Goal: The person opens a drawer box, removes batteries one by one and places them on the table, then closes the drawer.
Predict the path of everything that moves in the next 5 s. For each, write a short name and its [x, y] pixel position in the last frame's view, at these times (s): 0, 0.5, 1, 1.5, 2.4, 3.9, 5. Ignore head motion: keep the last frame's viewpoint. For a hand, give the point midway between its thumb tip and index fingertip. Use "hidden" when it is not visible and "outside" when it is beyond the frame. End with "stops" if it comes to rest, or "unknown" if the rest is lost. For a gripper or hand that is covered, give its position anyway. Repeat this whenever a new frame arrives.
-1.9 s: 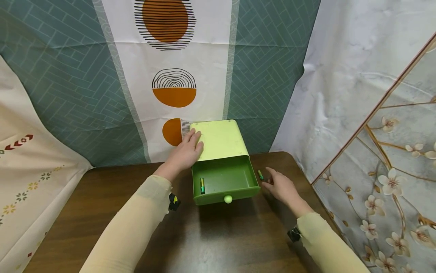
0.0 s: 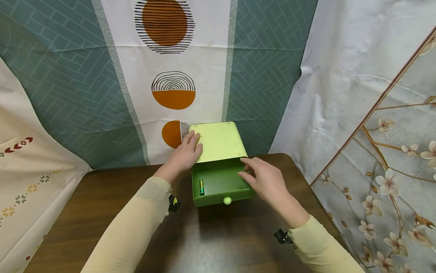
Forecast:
right hand: [238, 169] [225, 176] [213, 176] [205, 179] [199, 188] [199, 189] [200, 186]

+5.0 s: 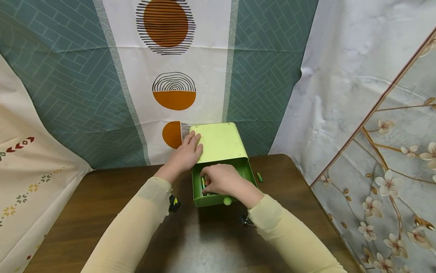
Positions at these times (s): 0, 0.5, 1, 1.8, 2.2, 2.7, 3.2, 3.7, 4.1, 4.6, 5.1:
green and yellow battery: [204, 184] [209, 183] [215, 180] [225, 177] [235, 172] [246, 171] [255, 172] [263, 175] [267, 179] [271, 186] [273, 191]
right hand: [200, 186] [205, 184] [211, 182] [222, 179] [232, 175] [243, 173] [253, 172] [260, 176] [265, 181] [268, 187] [270, 192]

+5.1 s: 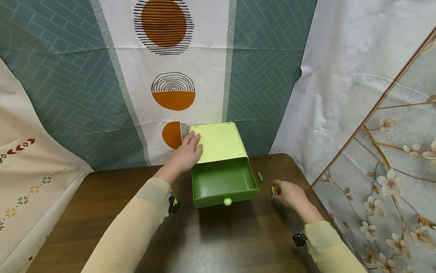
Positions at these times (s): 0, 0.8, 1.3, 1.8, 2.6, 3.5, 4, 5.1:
green and yellow battery: [273, 191] [274, 194] [274, 192] [272, 184] [268, 178] [264, 175] stops
right hand: [271, 192] [271, 195] [272, 193] [270, 186] [265, 179] [261, 176] stops

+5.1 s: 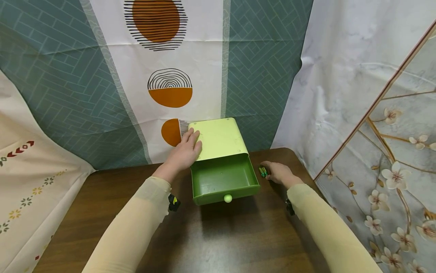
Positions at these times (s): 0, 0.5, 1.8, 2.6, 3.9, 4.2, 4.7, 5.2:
right hand: [262, 171] [262, 171] [265, 171] [260, 171] [256, 173] [256, 176] [253, 182] [243, 192]

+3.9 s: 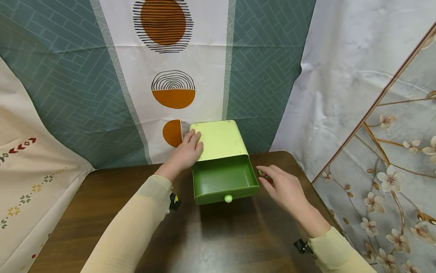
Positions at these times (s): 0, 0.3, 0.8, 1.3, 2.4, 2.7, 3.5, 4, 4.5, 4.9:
green plastic drawer with light green knob: [225, 180] [225, 180] [225, 180] [225, 180] [225, 180] [225, 180] [225, 181] [224, 177] [222, 173] [221, 169]
right hand: [257, 174] [257, 176] [254, 182] [245, 191] [227, 204] [226, 203] [226, 200] [225, 196] [222, 188] [222, 178]

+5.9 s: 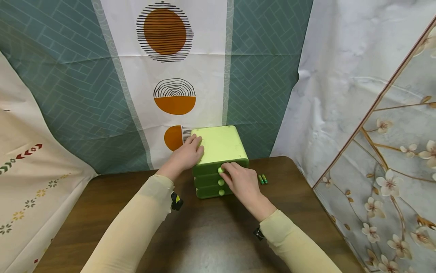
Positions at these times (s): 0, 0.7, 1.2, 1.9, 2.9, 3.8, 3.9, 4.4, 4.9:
right hand: [219, 173] [218, 172] [222, 177] [224, 184] [221, 188] stops

